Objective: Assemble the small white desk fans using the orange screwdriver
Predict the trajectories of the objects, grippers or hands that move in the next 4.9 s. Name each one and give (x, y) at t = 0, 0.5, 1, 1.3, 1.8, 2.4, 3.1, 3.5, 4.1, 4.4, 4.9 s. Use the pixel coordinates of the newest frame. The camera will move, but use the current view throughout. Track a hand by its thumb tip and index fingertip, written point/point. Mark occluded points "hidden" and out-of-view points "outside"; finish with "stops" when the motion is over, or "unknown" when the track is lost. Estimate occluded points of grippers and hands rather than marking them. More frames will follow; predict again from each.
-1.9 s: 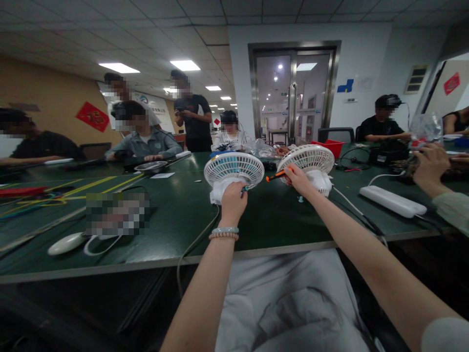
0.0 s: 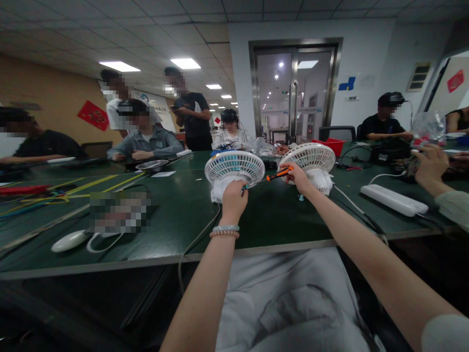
orange and black screwdriver: (278, 176) (278, 175) (278, 176) (278, 176) (278, 176) (278, 176) (278, 177) (279, 177) (278, 184) (280, 194) (285, 204)
right hand: (289, 173)/(281, 167) (285, 169)/(280, 165) (284, 170)/(281, 169) (285, 172)/(283, 169) (285, 171)/(282, 170) (285, 170)/(282, 171) (286, 171)/(283, 171) (285, 167)/(286, 174) (277, 181)/(285, 189) (273, 193)/(279, 201) (277, 206)/(280, 207)

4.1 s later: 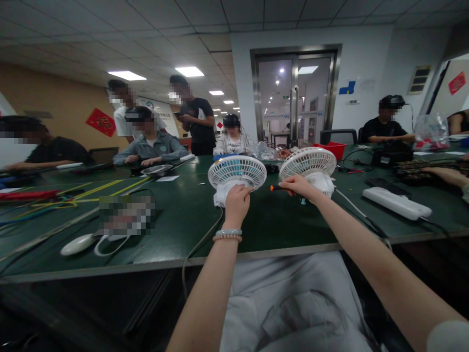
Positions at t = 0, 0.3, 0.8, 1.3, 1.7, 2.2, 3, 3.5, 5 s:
orange and black screwdriver: (281, 188) (282, 197) (287, 207) stops
left hand: (248, 193)/(254, 189) (248, 194)/(254, 190) (247, 193)/(254, 191) (247, 194)/(253, 188) (248, 194)/(251, 187) (248, 196)/(250, 185) (244, 195)/(218, 191) (247, 200)/(221, 185) (245, 202)/(240, 183)
right hand: (280, 184)/(287, 192) (276, 196)/(282, 204) (279, 209)/(283, 210) (284, 210)/(292, 211) (279, 195)/(289, 200) (278, 175)/(281, 181) (247, 188)/(247, 193) (248, 195)/(248, 200) (247, 202)/(244, 195)

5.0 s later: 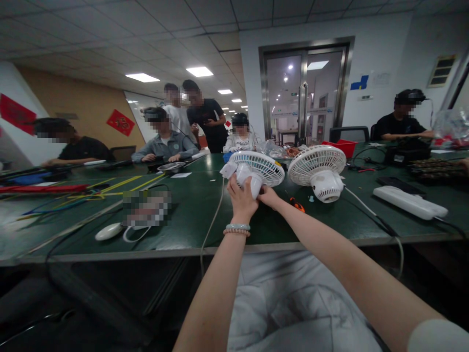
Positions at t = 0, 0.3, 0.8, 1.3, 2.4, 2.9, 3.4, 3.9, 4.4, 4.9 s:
orange and black screwdriver: (297, 204) (297, 204) (297, 204) (297, 204) (297, 204) (301, 208) (294, 204) (284, 197) stops
white desk fan with blue blades: (253, 174) (251, 175) (250, 178) (241, 178) stops
left hand: (254, 197)/(250, 178) (254, 197)/(247, 179) (254, 197)/(243, 179) (253, 196)/(231, 181) (249, 192)/(229, 183) (249, 193)/(232, 182) (242, 189)/(238, 184) (292, 194)/(293, 191) (310, 200)/(314, 194) (311, 201)/(312, 196)
right hand: (256, 198)/(253, 190) (256, 198)/(253, 193) (256, 198)/(253, 194) (260, 205)/(253, 198) (259, 205)/(252, 196) (278, 199)/(282, 193) (271, 201)/(274, 196) (306, 157)/(298, 152) (324, 168)/(317, 159) (326, 171)/(323, 161)

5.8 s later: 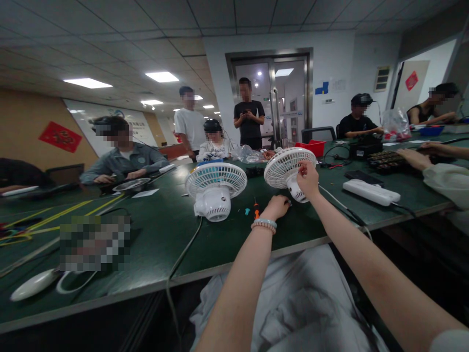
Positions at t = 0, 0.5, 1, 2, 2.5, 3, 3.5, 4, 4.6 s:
left hand: (291, 204)/(290, 202) (289, 202)/(291, 201) (284, 192)/(286, 190) (284, 192)/(286, 188) (281, 191)/(286, 188) (282, 191)/(286, 187) (283, 192)/(288, 186) (286, 194)/(286, 190) (288, 191)/(289, 188)
right hand: (301, 175)/(298, 164) (300, 173)/(300, 161) (295, 172)/(298, 161) (293, 178)/(287, 178) stops

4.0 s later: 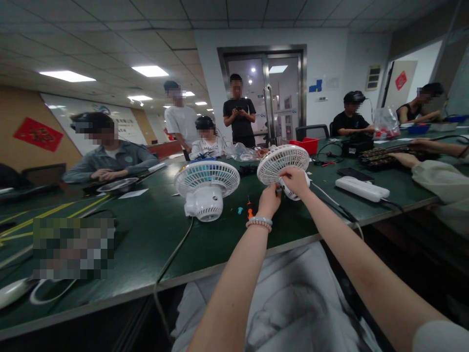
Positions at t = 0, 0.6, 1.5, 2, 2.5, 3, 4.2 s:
left hand: (279, 193)/(280, 189) (281, 190)/(282, 187) (277, 194)/(278, 183) (283, 199)/(286, 197) (274, 191)/(276, 190) (277, 189)/(279, 188) (277, 191)/(281, 188)
right hand: (285, 177)/(280, 177) (284, 177)/(279, 177) (283, 189)/(282, 186) stops

